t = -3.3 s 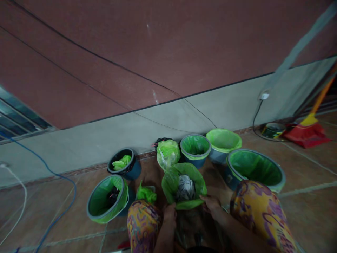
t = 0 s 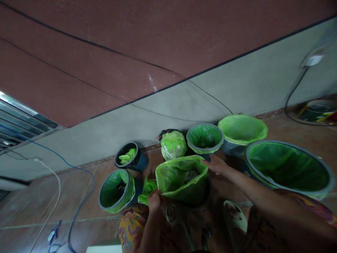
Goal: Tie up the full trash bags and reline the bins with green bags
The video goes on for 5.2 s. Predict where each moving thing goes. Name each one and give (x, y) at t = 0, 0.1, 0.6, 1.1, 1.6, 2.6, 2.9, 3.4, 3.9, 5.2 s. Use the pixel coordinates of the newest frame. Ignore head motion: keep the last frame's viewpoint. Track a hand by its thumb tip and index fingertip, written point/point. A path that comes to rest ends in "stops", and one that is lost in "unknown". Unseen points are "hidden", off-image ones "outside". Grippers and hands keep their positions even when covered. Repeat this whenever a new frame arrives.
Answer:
filled green drawstring trash bag: (183, 180) (183, 180) (186, 180) (189, 180) (185, 179) (184, 186) (186, 187) (188, 190) (189, 185) (193, 184)
right hand: (201, 161)/(206, 159) (201, 167)/(205, 163) (207, 171)/(207, 168) unknown

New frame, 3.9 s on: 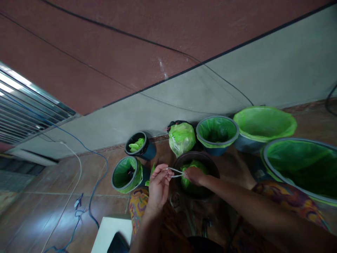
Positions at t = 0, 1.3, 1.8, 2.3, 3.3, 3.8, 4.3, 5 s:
left hand: (167, 171)/(166, 167) (200, 169)/(200, 170) (181, 152)/(183, 154) (184, 148)/(181, 144) (181, 159)/(183, 161) (193, 170)/(196, 173) (195, 165)/(196, 171) (190, 170)/(193, 169)
right hand: (185, 177)/(187, 179) (196, 150)/(190, 147) (199, 153)/(196, 148) (180, 169)/(181, 172) (212, 177)/(209, 173) (190, 164)/(193, 168) (192, 147)/(190, 142) (194, 168)/(194, 168)

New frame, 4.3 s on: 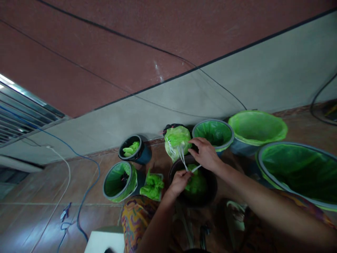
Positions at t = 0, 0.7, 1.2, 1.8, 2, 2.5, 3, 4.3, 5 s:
left hand: (192, 171)/(193, 178) (187, 177)/(190, 176) (186, 174)/(190, 174) (183, 173)/(186, 174) (185, 172)/(187, 175) (185, 172)/(187, 174) (181, 177)/(182, 181) (190, 168)/(189, 170) (190, 173)/(187, 171)
right hand: (189, 152)/(187, 147) (192, 174)/(192, 174) (193, 175)/(187, 176) (189, 167)/(187, 167) (189, 164)/(187, 165) (196, 170)/(196, 175) unknown

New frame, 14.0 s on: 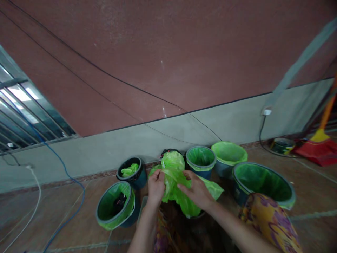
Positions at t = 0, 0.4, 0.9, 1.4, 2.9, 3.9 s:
empty green bin liner: (184, 191) (183, 193) (187, 195) (182, 186) (189, 188) (194, 203)
left hand: (164, 173)/(167, 175) (180, 188)/(173, 175) (151, 191)/(154, 185) unknown
right hand: (181, 184)/(183, 173) (185, 176)/(185, 181) (215, 173)/(211, 174) (218, 157)/(216, 157) (220, 192)/(218, 178) (209, 174)/(203, 169)

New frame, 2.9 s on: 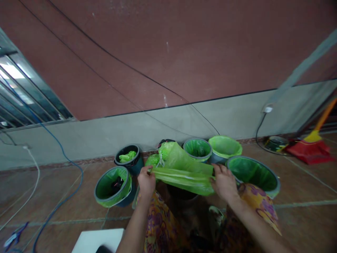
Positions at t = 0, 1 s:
empty green bin liner: (183, 172) (187, 185)
right hand: (212, 177)/(211, 166) (203, 160)/(198, 156)

